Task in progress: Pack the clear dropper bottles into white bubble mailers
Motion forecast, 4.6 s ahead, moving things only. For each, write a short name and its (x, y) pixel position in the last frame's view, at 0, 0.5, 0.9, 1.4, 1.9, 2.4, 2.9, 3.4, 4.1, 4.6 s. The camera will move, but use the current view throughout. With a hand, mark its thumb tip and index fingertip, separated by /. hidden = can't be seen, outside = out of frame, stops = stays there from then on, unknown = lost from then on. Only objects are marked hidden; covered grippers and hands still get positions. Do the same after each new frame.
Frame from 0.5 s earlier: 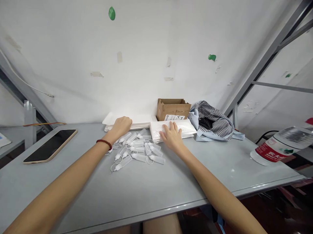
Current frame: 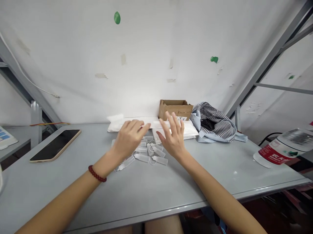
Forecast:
white bubble mailer: (137, 122) (134, 127) (134, 129) (153, 153) (156, 148) (165, 150) (162, 150) stops
clear dropper bottle: (127, 162) (127, 162) (127, 162) (127, 162) (127, 162) (126, 165) (127, 135) (138, 140) hidden hidden
left hand: (140, 128)/(149, 125) (123, 121)/(120, 119) (124, 133)/(125, 131) (139, 151)/(138, 152) (136, 143)/(131, 149) (129, 168)/(123, 167) (126, 137)/(125, 136) (138, 142)/(141, 146) (136, 147)/(140, 152) (115, 142)/(111, 140)
right hand: (159, 131)/(159, 121) (175, 127)/(166, 127) (165, 133)/(158, 130) (146, 162)/(141, 134) (157, 144)/(152, 130) (159, 146)/(156, 133) (156, 150)/(151, 135) (155, 150)/(151, 136) (155, 150)/(150, 137) (156, 148)/(152, 134)

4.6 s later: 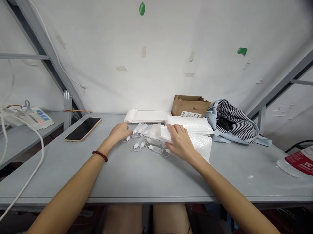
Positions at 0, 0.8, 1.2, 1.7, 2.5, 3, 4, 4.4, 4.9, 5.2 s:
clear dropper bottle: (129, 136) (154, 130) (155, 132) hidden hidden hidden hidden hidden hidden hidden
clear dropper bottle: hidden hidden hidden hidden (137, 121) (153, 128) (157, 133) hidden hidden hidden
left hand: (131, 132)/(128, 129) (157, 130)/(155, 127) (157, 134)/(158, 133) (143, 128)/(150, 130) (138, 123)/(136, 118) (151, 124)/(149, 122) (158, 135)/(158, 132) (158, 138)/(161, 147) (157, 141)/(161, 148) (156, 130)/(154, 129)
right hand: (170, 141)/(166, 128) (168, 141)/(167, 129) (167, 142)/(164, 130) (167, 139)/(167, 128) (169, 138)/(169, 129) (168, 138)/(168, 128) (166, 141)/(165, 131) stops

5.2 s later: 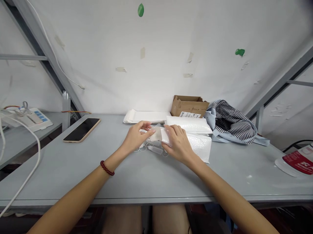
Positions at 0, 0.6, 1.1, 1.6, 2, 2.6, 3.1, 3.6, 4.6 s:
white bubble mailer: (182, 142) (170, 144) (179, 146) (188, 146) (190, 139) (191, 121) stops
white bubble mailer: (147, 116) (147, 116) (147, 116) (147, 116) (147, 116) (147, 116) (147, 116) (149, 115) (174, 134)
left hand: (156, 130)/(153, 129) (151, 131)/(145, 140) (154, 137)/(160, 139) (159, 137)/(165, 136) (163, 140)/(159, 147) (177, 121)/(174, 123) (149, 120)/(149, 119) (141, 118)/(144, 120) (152, 131)/(153, 125)
right hand: (163, 141)/(163, 127) (157, 148)/(152, 136) (159, 142)/(158, 145) (166, 137)/(165, 136) (170, 133)/(168, 134) (182, 123)/(181, 117) (180, 123)/(180, 118) (172, 126)/(173, 118) (170, 138)/(166, 126)

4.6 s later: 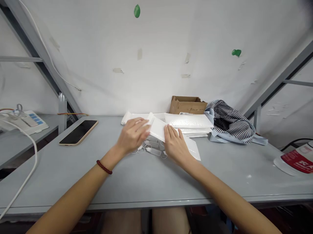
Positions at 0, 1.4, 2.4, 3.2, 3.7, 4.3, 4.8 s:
white bubble mailer: (172, 135) (178, 150) stops
clear dropper bottle: hidden (140, 132) (148, 131) hidden hidden hidden hidden
clear dropper bottle: hidden hidden hidden (137, 139) (134, 131) (146, 131) (151, 135)
left hand: (150, 132)/(152, 127) (142, 130)/(139, 134) (145, 124)/(143, 124) (140, 141)/(139, 139) (136, 127)/(136, 118) (144, 126)/(144, 122) (149, 134)/(151, 134)
right hand: (169, 140)/(165, 127) (160, 152)/(157, 133) (159, 149)/(161, 130) (160, 144)/(165, 126) (159, 146)/(163, 127) (158, 148)/(160, 129) (157, 148)/(160, 129)

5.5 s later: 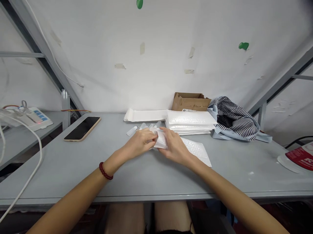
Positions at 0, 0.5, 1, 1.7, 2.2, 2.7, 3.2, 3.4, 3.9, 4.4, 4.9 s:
clear dropper bottle: hidden hidden (145, 138) (135, 120) (148, 130) (150, 129) (148, 128) (154, 133) (147, 125) (148, 126) (155, 130)
left hand: (154, 140)/(155, 146) (145, 129)/(151, 132) (146, 147)/(145, 138) (139, 127)/(142, 122) (152, 132)/(153, 127) (154, 129)/(151, 126) (149, 123)/(149, 124) (154, 130)/(153, 129) (145, 120)/(143, 118) (146, 121)/(144, 118) (155, 129)/(151, 126)
right hand: (159, 147)/(159, 129) (163, 143)/(163, 125) (164, 141)/(166, 125) (163, 143)/(163, 127) (161, 145)/(161, 129) (162, 144)/(162, 128) (157, 145)/(161, 126) stops

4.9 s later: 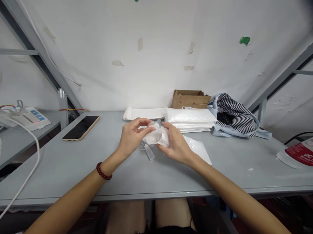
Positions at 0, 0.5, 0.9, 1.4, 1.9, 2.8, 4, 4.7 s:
white bubble mailer: (180, 144) (184, 147) (183, 146) (182, 146) (178, 145) (184, 143) (199, 107) (194, 110)
left hand: (154, 127)/(151, 124) (157, 139)/(162, 143) (157, 148)/(155, 155) (157, 139)/(160, 139) (149, 136)/(144, 141) (156, 129)/(160, 130) (181, 106)/(176, 110) (145, 116)/(144, 114)
right hand: (156, 144)/(160, 124) (157, 145)/(159, 126) (158, 152)/(155, 130) (157, 149)/(156, 128) (158, 146)/(157, 130) (164, 137)/(160, 134) (183, 117)/(187, 105) (185, 114)/(187, 109)

